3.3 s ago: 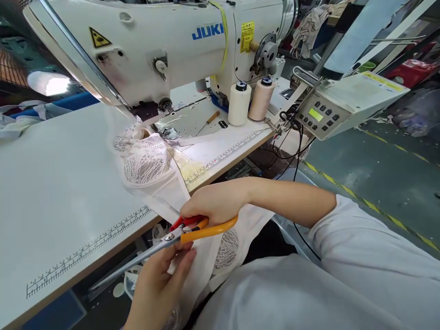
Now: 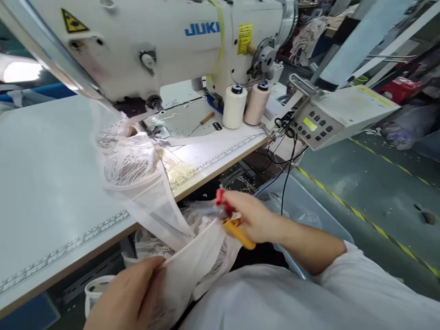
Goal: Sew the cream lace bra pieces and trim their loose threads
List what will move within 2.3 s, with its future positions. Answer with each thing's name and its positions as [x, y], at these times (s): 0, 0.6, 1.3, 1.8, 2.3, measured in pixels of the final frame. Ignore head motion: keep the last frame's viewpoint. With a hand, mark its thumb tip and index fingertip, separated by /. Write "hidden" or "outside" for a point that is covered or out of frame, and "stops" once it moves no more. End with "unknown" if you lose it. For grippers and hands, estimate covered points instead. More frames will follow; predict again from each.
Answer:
scissors with orange and red handles: [223, 214] [183, 270] [220, 268] [212, 227] [204, 229]
cream lace bra piece: [191, 266] [171, 306] [153, 327] [186, 302] [185, 296]
right hand: [222, 229]/[220, 220] [200, 273]/[194, 267] [214, 289]/[219, 278] [192, 260]/[200, 243] [181, 248]/[189, 235]

